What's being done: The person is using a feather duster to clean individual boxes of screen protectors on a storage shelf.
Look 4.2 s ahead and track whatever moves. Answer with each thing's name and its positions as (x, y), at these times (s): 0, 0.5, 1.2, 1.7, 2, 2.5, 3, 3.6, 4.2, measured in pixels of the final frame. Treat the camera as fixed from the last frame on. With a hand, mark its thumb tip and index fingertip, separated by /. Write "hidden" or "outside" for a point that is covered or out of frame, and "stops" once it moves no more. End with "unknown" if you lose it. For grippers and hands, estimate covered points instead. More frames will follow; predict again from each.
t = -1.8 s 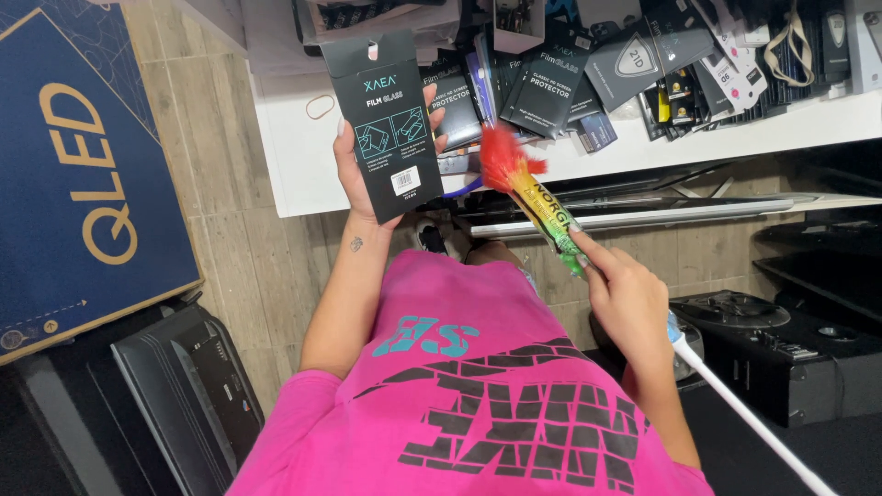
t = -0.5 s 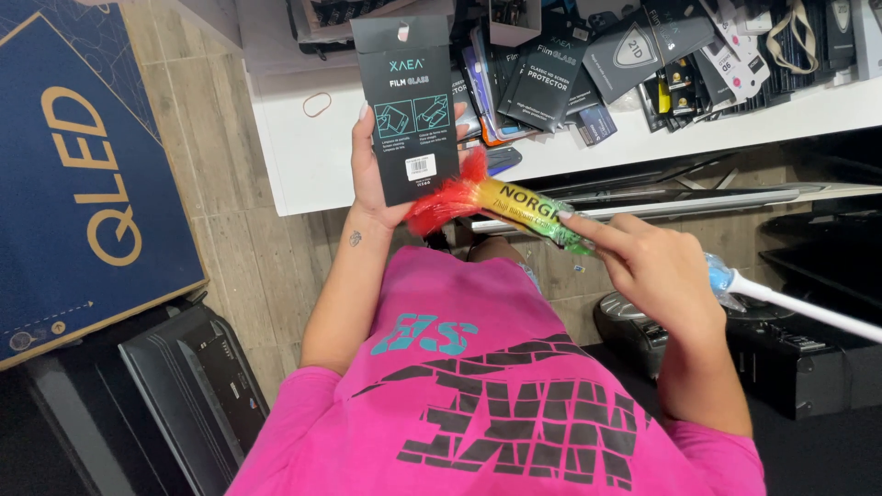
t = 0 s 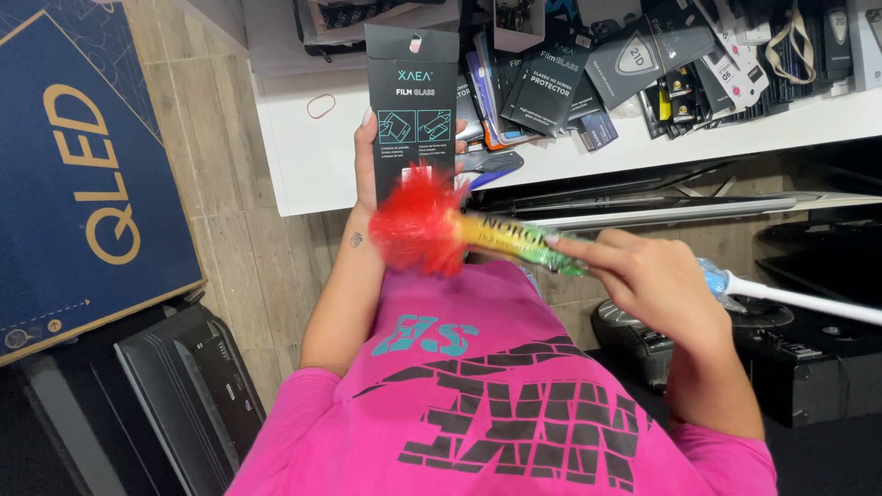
red feather duster with rainbow sleeve: (531, 245) (530, 243) (534, 234) (532, 237) (526, 232) (542, 195) (553, 201) (553, 234) (568, 275)
black XAEA screen protector box: (415, 117) (427, 119) (429, 118) (433, 122) (439, 126) (425, 190) (421, 146) (460, 130) (507, 130)
left hand: (376, 112)/(463, 126) (390, 119)/(462, 124) (392, 118)/(471, 134) (395, 124)/(469, 137) (408, 120)/(463, 141) (411, 151)/(447, 133) (399, 139)/(450, 139) (428, 131)/(467, 142) (488, 151)/(501, 130)
right hand: (597, 266)/(557, 240) (602, 264)/(558, 241) (604, 261)/(561, 235) (601, 265)/(559, 235) (591, 254)/(554, 238) (612, 238)/(576, 199) (611, 251)/(580, 208) (601, 281)/(574, 249) (624, 306)/(594, 283)

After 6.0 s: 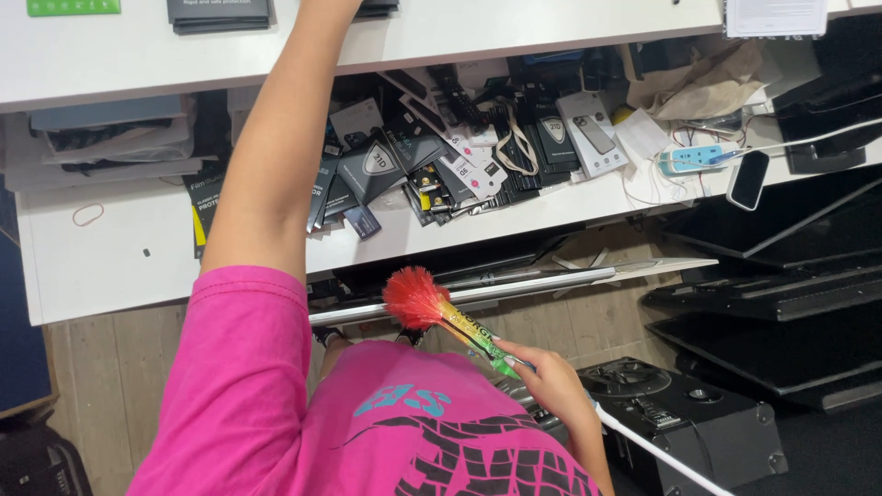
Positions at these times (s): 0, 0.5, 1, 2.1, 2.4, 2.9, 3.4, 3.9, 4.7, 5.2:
red feather duster with rainbow sleeve: (482, 342) (477, 339) (451, 323) (380, 316) (330, 309) (280, 290) (274, 288) (259, 299) (237, 307) (235, 333)
black XAEA screen protector box: (316, 183) (316, 183) (316, 183) (313, 194) (259, 221) (209, 258) (184, 260) (195, 281) (203, 261) (205, 250)
right hand: (516, 363)/(495, 341) (511, 364)/(489, 340) (481, 340)/(465, 324) (400, 346)/(398, 320) (347, 334)/(343, 308) (311, 327)/(295, 299) (299, 332)/(281, 305) (300, 324)/(279, 304) (288, 321)/(267, 306) (288, 350)/(261, 331)

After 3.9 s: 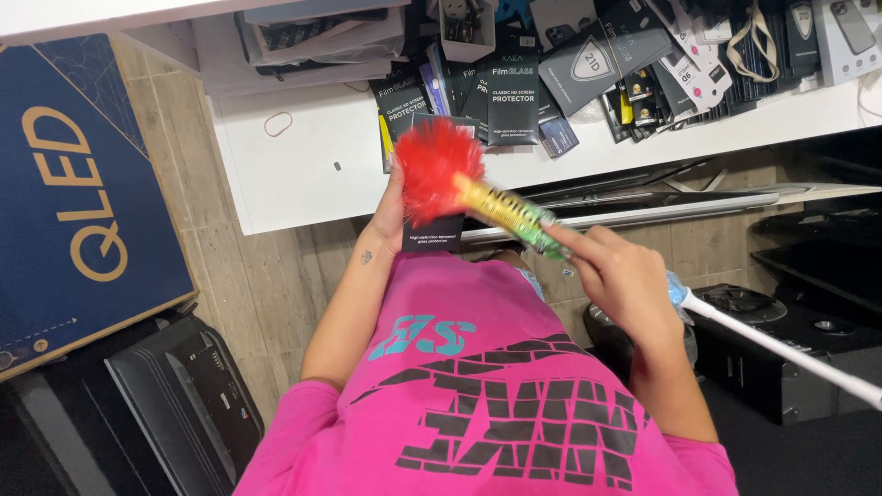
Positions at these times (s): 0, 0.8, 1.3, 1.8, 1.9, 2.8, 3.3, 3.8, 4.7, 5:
red feather duster with rainbow sleeve: (525, 222) (512, 230) (505, 256) (534, 222) (525, 232) (515, 233) (503, 255) (526, 232) (516, 236) (543, 191)
black XAEA screen protector box: (434, 200) (439, 180) (438, 167) (424, 133) (419, 131) (412, 110) (412, 115) (413, 125) (414, 125) (427, 137)
left hand: (399, 146)/(457, 150) (401, 155)/(462, 159) (398, 147)/(457, 156) (387, 105)/(461, 120) (381, 109)/(450, 111) (377, 104)/(434, 87) (375, 104)/(434, 87) (372, 106)/(437, 91) (373, 105)/(454, 101) (385, 107)/(464, 110)
right hand: (577, 250)/(551, 229) (578, 247)/(547, 230) (571, 276)/(536, 255) (578, 266)/(547, 240) (583, 267)/(552, 239) (564, 283)/(534, 251) (572, 284)/(541, 250) (583, 276)/(557, 239) (587, 280)/(549, 245) (601, 260)/(566, 222)

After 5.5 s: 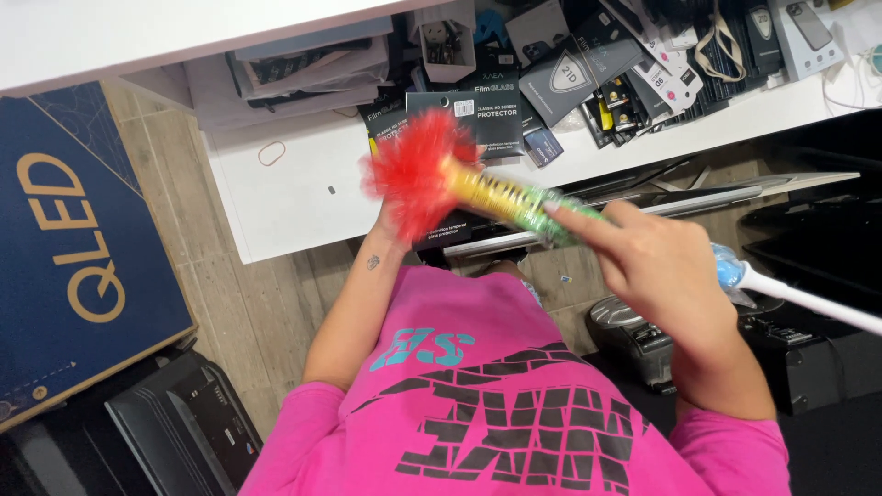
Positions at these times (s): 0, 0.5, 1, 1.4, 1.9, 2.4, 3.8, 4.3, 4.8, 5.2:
red feather duster with rainbow sleeve: (524, 208) (526, 214) (584, 160) (564, 190) (529, 229) (545, 206) (566, 234) (539, 224) (548, 196) (633, 184)
black XAEA screen protector box: (441, 172) (450, 170) (458, 181) (454, 205) (445, 203) (442, 200) (412, 127) (417, 139) (441, 185) (408, 152)
left hand: (398, 139)/(475, 146) (414, 137)/(470, 146) (422, 140)/(485, 158) (426, 146)/(484, 162) (406, 134)/(466, 148) (403, 119)/(470, 133) (398, 120)/(425, 101) (412, 131)/(447, 110) (399, 127)/(450, 129) (408, 131)/(427, 99)
right hand: (607, 244)/(561, 207) (616, 239)/(570, 207) (633, 223)/(597, 191) (634, 236)/(594, 206) (611, 254)/(568, 234) (612, 249)/(573, 221) (629, 283)/(594, 246) (603, 262)/(569, 237) (597, 246)/(564, 220) (644, 224)/(653, 186)

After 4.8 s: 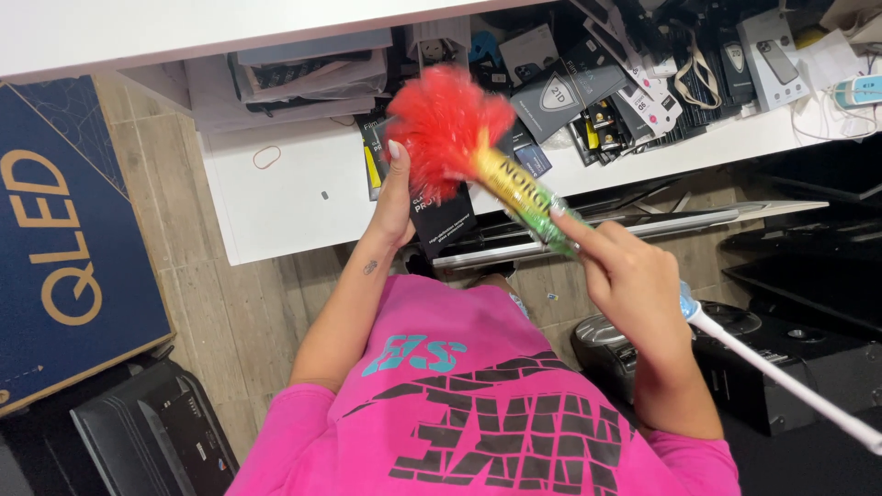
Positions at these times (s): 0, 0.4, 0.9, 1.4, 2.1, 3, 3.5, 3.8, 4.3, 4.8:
red feather duster with rainbow sleeve: (535, 205) (615, 198) (498, 197) (517, 183) (522, 220) (519, 248) (500, 286) (506, 273) (523, 227) (544, 240)
black XAEA screen protector box: (433, 190) (402, 157) (455, 201) (449, 211) (432, 205) (398, 150) (404, 146) (404, 154) (427, 159) (477, 154)
left hand: (395, 132)/(443, 138) (404, 137)/(423, 108) (453, 159)/(443, 136) (427, 162)/(474, 156) (399, 140)/(447, 132) (358, 114)/(424, 100) (353, 107)/(432, 95) (356, 111)/(423, 98) (387, 121)/(456, 120) (443, 104)/(510, 116)
right hand: (580, 254)/(550, 229) (625, 235)/(634, 200) (506, 238)/(513, 214) (535, 223)/(546, 176) (572, 248)/(548, 218) (565, 278)/(539, 253) (568, 304)/(528, 278) (571, 286)/(536, 264) (583, 259)/(554, 233) (615, 263)/(579, 237)

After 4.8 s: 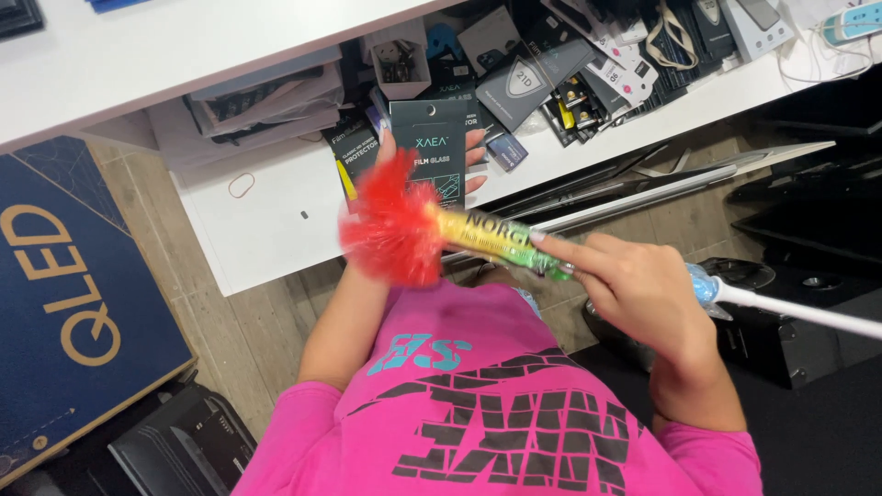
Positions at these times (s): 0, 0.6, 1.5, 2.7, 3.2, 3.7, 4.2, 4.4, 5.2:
red feather duster with rainbow sleeve: (511, 244) (688, 191) (840, 128) (681, 186) (665, 200) (637, 197) (554, 234) (533, 236) (493, 241)
black XAEA screen protector box: (430, 168) (532, 180) outside hidden hidden hidden hidden hidden hidden
black XAEA screen protector box: hidden hidden hidden (426, 132) (415, 132) (456, 124) (418, 135) (396, 154) (349, 177)
left hand: (387, 124)/(458, 125) (548, 127)/(524, 95) outside (487, 136)/(440, 112) (461, 133)/(431, 108) (446, 140)/(452, 129) (400, 169)/(442, 141) (369, 164)/(427, 145) (329, 187)/(388, 175)
right hand: (585, 259)/(546, 237) (693, 227)/(696, 178) (829, 156)/(819, 137) (711, 210)/(701, 181) (697, 227)/(684, 197) (660, 220)/(653, 190) (589, 258)/(573, 223) (578, 265)/(557, 238) (536, 273)/(514, 250)

